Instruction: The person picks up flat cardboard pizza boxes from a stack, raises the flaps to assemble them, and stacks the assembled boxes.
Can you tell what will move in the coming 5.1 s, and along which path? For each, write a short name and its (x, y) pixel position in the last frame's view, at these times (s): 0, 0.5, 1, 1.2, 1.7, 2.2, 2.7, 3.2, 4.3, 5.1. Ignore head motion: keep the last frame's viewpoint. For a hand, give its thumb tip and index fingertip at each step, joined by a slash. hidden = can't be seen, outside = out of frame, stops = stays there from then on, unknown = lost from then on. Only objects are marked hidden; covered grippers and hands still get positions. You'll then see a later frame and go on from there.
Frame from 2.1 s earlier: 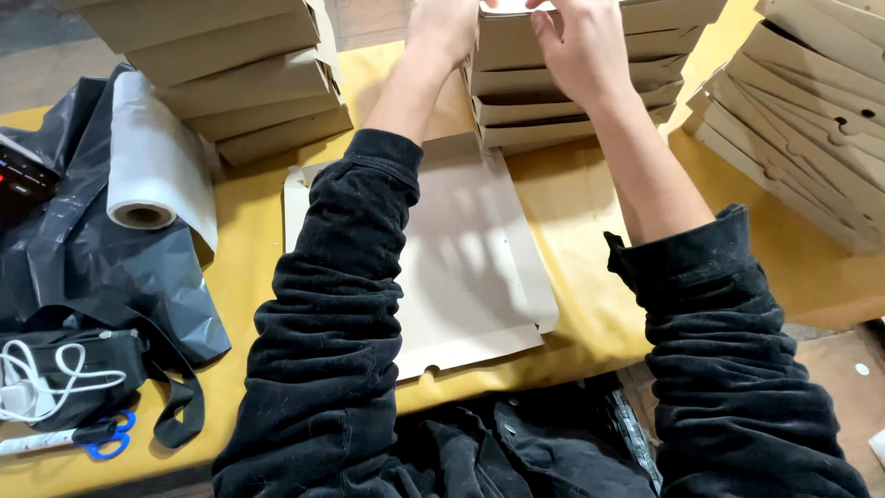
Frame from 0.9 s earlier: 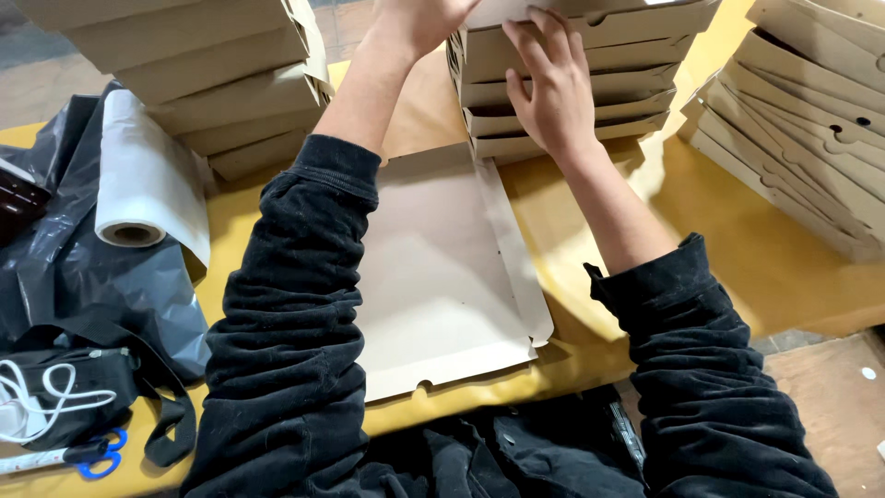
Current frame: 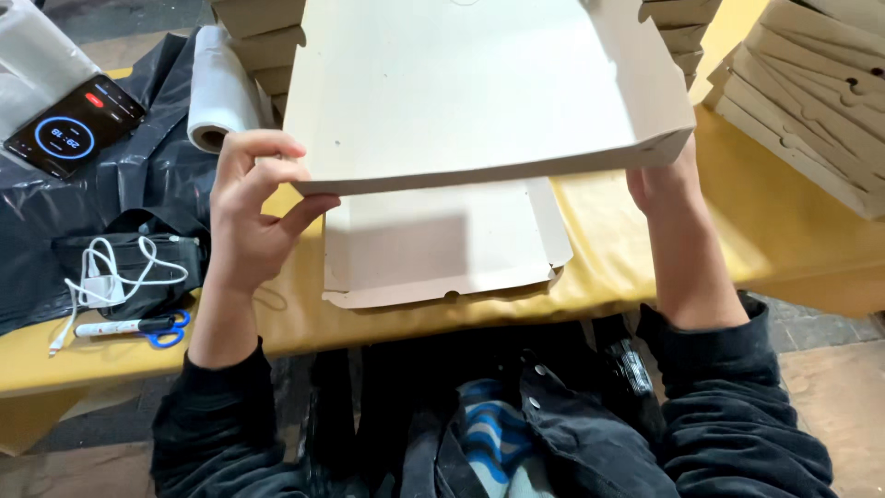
brown cardboard pizza box tray: (477, 76) (436, 192) (426, 219) (426, 215) (425, 212) (423, 211) (430, 213) (426, 216) (421, 220) (436, 214)
left hand: (336, 190)/(307, 178) (346, 291)/(327, 289) (393, 299)/(387, 284) (490, 287)/(485, 273) (519, 271)/(520, 266) (499, 281)/(498, 272) (338, 291)/(345, 302) (375, 318)/(369, 311) (476, 307)/(478, 291) (336, 275)/(356, 277)
right hand: (625, 96)/(635, 75) (567, 209)/(565, 169) (530, 233)/(528, 207) (528, 237)/(524, 217) (530, 283)/(532, 271) (540, 276)/(545, 267) (566, 245)/(558, 242) (580, 211)/(580, 186) (482, 318)/(487, 303) (537, 301)/(547, 294)

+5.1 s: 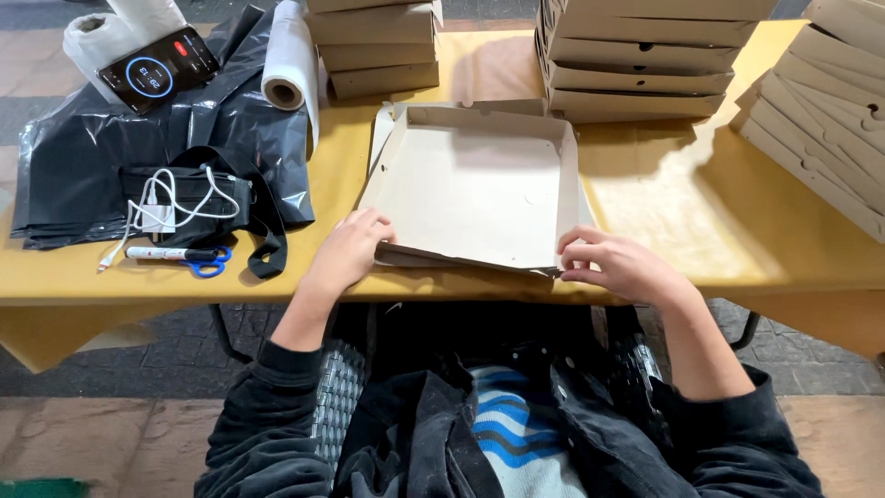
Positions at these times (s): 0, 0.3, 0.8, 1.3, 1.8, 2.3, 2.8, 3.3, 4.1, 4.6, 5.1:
left hand: (372, 237)/(390, 243) (367, 248)/(385, 263) (388, 262)/(404, 274) (401, 290)/(400, 267) (440, 281)/(434, 269) (493, 282)/(497, 258) (488, 264)/(489, 259) (413, 227)/(405, 222) (386, 248)/(397, 262) (379, 247)/(389, 256) (466, 280)/(465, 284)
right hand: (564, 277)/(574, 272) (592, 258)/(600, 253) (597, 243)/(597, 230) (601, 228)/(601, 223) (576, 229)/(572, 202) (506, 282)/(504, 266) (516, 284)/(521, 276) (566, 276)/(562, 273) (610, 250)/(607, 248) (599, 257)/(602, 252) (591, 222)/(586, 197)

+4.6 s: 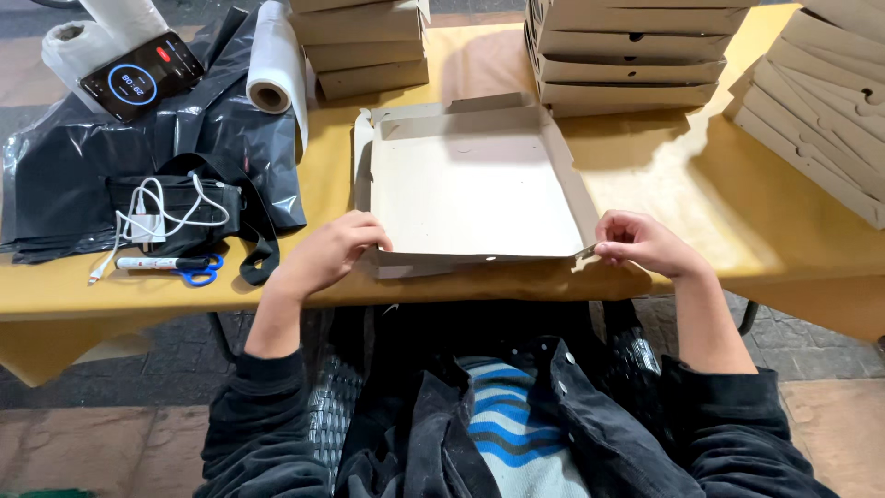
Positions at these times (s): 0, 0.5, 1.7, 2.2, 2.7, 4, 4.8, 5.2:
brown cardboard pizza box tray: (477, 185) (458, 185) (466, 190) (479, 181) (472, 175) (476, 184) (478, 196) (466, 171)
left hand: (371, 247)/(382, 256) (461, 277)/(459, 281) (386, 273)/(392, 254) (373, 264)/(376, 268) (383, 261)/(391, 265) (450, 263)/(457, 249) (386, 237)/(382, 221) (367, 216)/(371, 196)
right hand: (594, 249)/(597, 244) (585, 214)/(579, 189) (563, 231)/(555, 245) (637, 182)/(604, 189) (589, 202)/(606, 166) (532, 261)/(535, 241) (566, 177)/(572, 193) (553, 177)/(548, 157)

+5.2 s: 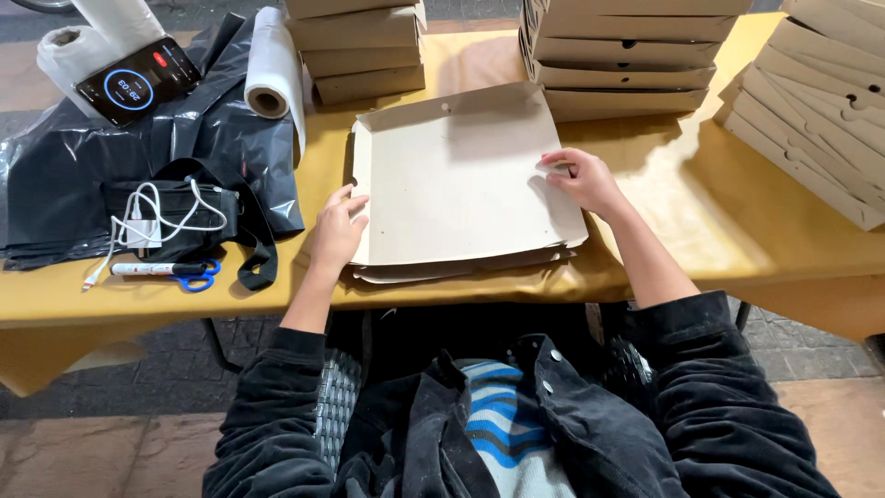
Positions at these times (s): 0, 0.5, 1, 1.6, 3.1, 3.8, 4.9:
brown cardboard pizza box tray: (463, 177) (453, 183) (455, 192) (454, 192) (458, 201) stops
left hand: (364, 222)/(368, 202) (417, 240)/(396, 208) (427, 258)/(403, 223) unknown
right hand: (549, 183)/(544, 163) (516, 211)/(529, 182) (524, 225)/(539, 199) (518, 233)/(531, 204) outside outside outside

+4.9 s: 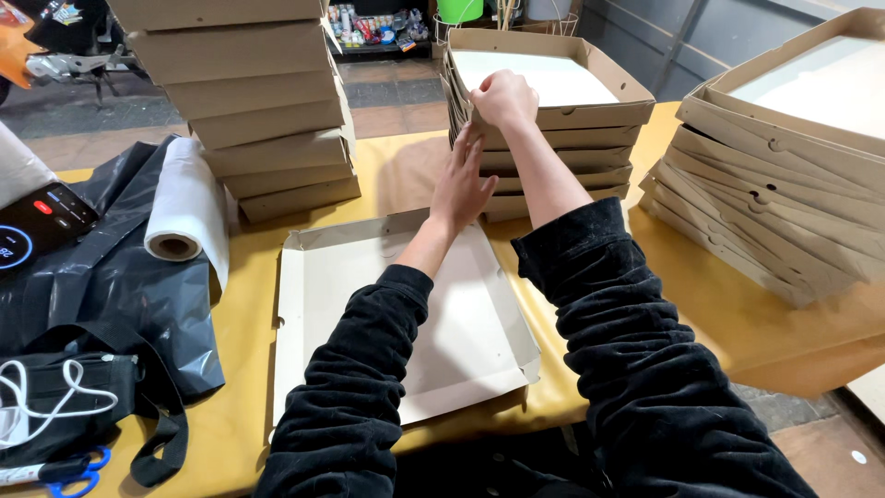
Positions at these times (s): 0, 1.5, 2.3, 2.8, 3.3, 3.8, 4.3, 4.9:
brown cardboard pizza box tray: (548, 80) (391, 239) (404, 324) (399, 325) (394, 319) (395, 321) (401, 320) (403, 328)
left hand: (495, 175)/(483, 134) (234, 239)/(292, 210) (300, 374)/(310, 342) (434, 415)/(421, 369) (496, 366)/(490, 362) (480, 382)/(470, 375) (346, 405)/(337, 392) (298, 410)/(315, 420)
right hand: (473, 89)/(478, 105) (513, 339)/(512, 330) (510, 379)/(515, 373) (507, 381)/(499, 369) (507, 374)/(509, 363) (517, 375)/(518, 366) (540, 376)/(539, 375) (510, 384)/(510, 371)

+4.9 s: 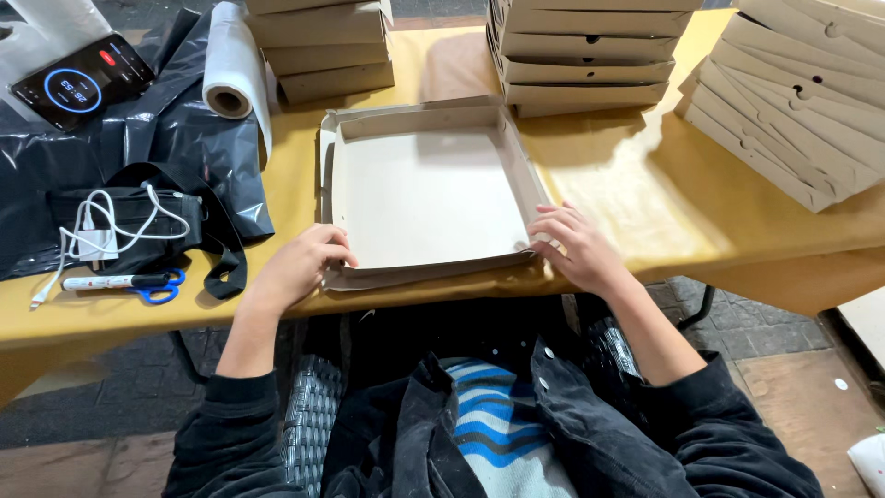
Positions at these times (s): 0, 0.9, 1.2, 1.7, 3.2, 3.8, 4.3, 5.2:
brown cardboard pizza box tray: (431, 191) (436, 194) (435, 193) (437, 195) (444, 213) (451, 224) (449, 209) (444, 197)
left hand: (333, 260)/(347, 270) (342, 249)/(365, 257) (340, 249)/(370, 250) (350, 249)/(365, 245) (408, 308)/(402, 288) (327, 286)/(325, 275) (339, 312)/(347, 300) (392, 289)/(388, 281)
right hand: (527, 247)/(528, 238) (390, 275)/(385, 268) (394, 272)/(388, 269) (377, 273)/(374, 271) (461, 315)/(450, 323) (554, 298)/(544, 307) (574, 225)/(573, 220) (568, 212)/(569, 195)

